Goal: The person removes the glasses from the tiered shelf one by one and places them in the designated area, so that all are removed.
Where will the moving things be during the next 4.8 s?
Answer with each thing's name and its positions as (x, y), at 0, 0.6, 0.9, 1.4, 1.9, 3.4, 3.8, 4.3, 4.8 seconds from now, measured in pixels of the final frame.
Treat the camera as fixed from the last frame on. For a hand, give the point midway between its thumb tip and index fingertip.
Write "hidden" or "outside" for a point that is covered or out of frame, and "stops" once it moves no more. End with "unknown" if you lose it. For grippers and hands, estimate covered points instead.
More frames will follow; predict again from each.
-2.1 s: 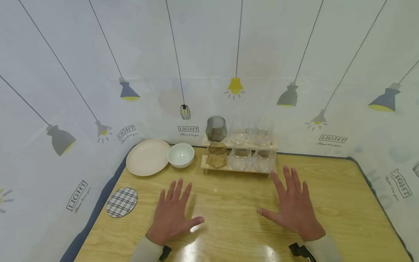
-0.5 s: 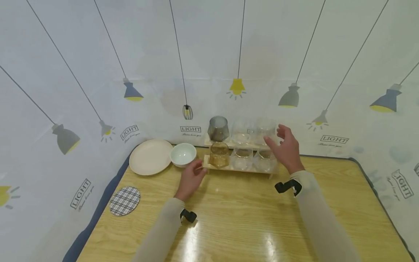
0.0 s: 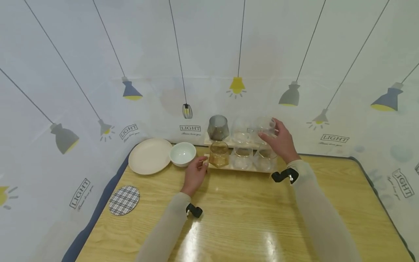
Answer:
clear faceted glass: (264, 130) (266, 129) (269, 128) (284, 129) (298, 147) (292, 171) stops
right hand: (264, 125) (265, 125) (267, 125) (281, 127) (297, 143) (292, 165) (297, 156) (290, 142) (268, 128)

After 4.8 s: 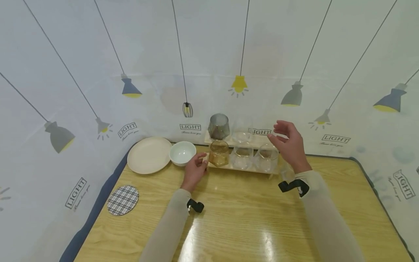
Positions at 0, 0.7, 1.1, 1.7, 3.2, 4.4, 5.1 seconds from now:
clear faceted glass: (242, 130) (243, 129) (243, 128) (251, 126) (315, 163) (322, 177) (321, 176)
right hand: (270, 128) (244, 123) (240, 124) (249, 121) (316, 156) (320, 169) (323, 168)

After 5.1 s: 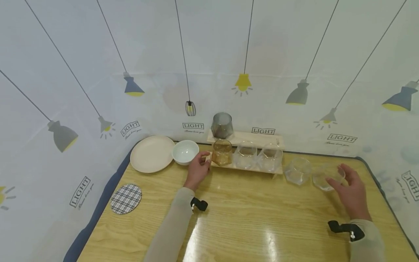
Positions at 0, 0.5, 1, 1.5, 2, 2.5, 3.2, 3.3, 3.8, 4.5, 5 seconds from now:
smoky gray faceted glass: (222, 125) (222, 125) (222, 125) (222, 125) (222, 125) (222, 125) (221, 125) (221, 123) (235, 118) (273, 132) (311, 142)
right hand: (329, 168) (334, 162) (317, 152) (287, 138) (253, 131) (230, 121) (219, 122) (219, 121) (234, 113) (272, 126) (310, 136)

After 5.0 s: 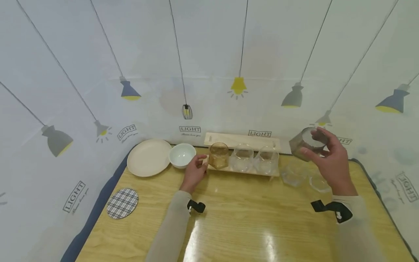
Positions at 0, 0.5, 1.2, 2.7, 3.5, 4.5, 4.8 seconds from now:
smoky gray faceted glass: (306, 144) (332, 153) (360, 169) (354, 184) stops
right hand: (305, 138) (329, 148) (359, 161) (358, 173) (323, 162) (266, 153) (265, 153)

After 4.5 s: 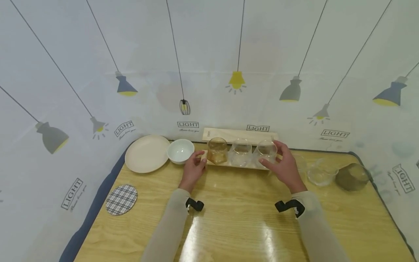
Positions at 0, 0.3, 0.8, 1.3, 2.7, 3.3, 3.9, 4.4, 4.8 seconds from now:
clear gold-rimmed glass: (264, 154) (265, 154) (268, 159) (277, 177) (298, 191) stops
right hand: (265, 148) (263, 148) (265, 154) (274, 170) (296, 179) (294, 170) (273, 158) (253, 155) (241, 150)

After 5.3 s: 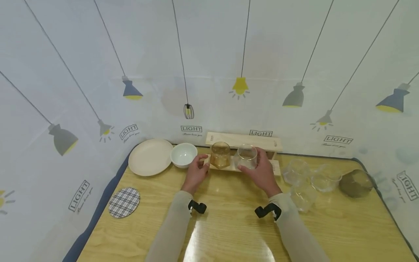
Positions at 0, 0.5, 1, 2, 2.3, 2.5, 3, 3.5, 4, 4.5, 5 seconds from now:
clear gold-rimmed glass: (245, 158) (248, 162) (260, 175) (323, 193) (343, 193) (349, 196) (339, 202) (338, 203) (338, 203) (334, 201) (334, 201)
right hand: (244, 155) (246, 158) (257, 170) (315, 188) (332, 189) (340, 190) (333, 195) (333, 196) (339, 193) (340, 185) (315, 173)

